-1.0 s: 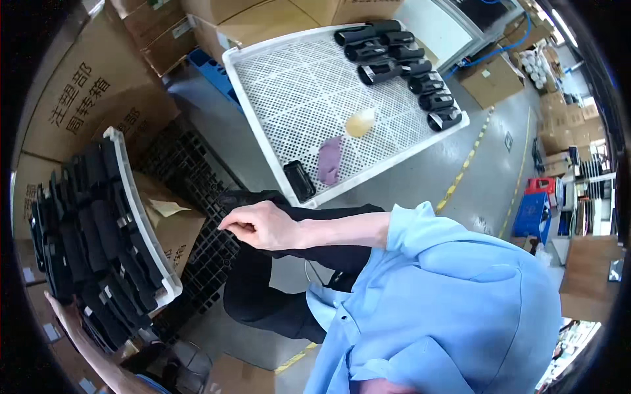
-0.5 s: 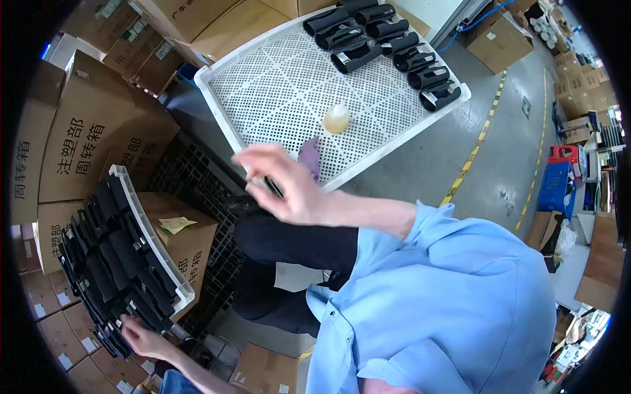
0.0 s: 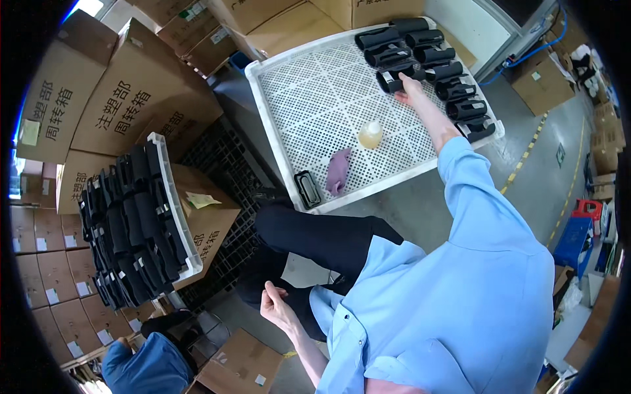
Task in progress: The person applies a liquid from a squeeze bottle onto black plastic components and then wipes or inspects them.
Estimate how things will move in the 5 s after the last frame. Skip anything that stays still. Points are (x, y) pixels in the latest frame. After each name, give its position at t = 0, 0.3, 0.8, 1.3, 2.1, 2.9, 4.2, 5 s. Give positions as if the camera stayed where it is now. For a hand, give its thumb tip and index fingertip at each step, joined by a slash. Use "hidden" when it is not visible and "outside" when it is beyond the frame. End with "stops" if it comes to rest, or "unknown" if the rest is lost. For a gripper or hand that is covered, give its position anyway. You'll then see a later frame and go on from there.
black fabric-covered cylindrical shell: (398, 77) (385, 81) (279, 261) (259, 294) (206, 304) (181, 294) (237, 273) (255, 290)
left hand: (264, 288)/(283, 296) (257, 305)/(276, 309) (247, 279)/(264, 248) (231, 299)/(243, 263) (229, 303)/(173, 296) (206, 301)/(149, 283) (267, 305)/(221, 294) (274, 301)/(227, 288)
right hand: (391, 75)/(394, 86) (382, 80)/(380, 85) (302, 246)/(292, 244) (284, 283)/(276, 280) (284, 257)/(274, 255) (290, 258)/(281, 257) (263, 282)/(239, 259) (273, 265)/(260, 258)

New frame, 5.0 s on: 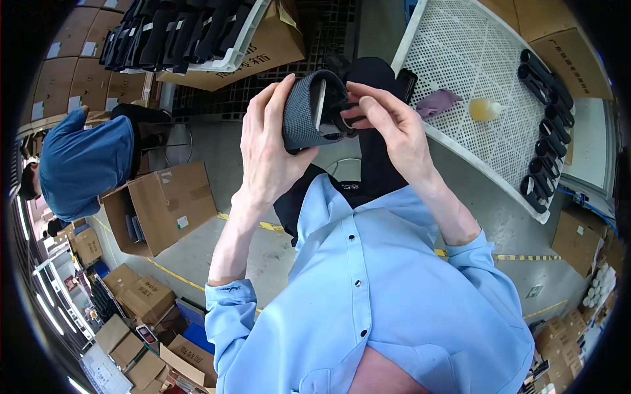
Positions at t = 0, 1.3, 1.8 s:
black fabric-covered cylindrical shell: (314, 110) (322, 128) (311, 116)
left hand: (309, 140)/(293, 79) (323, 145)/(308, 98) (306, 138)/(288, 83)
right hand: (366, 104)/(352, 88) (329, 137)/(327, 136) (353, 134)/(346, 120)

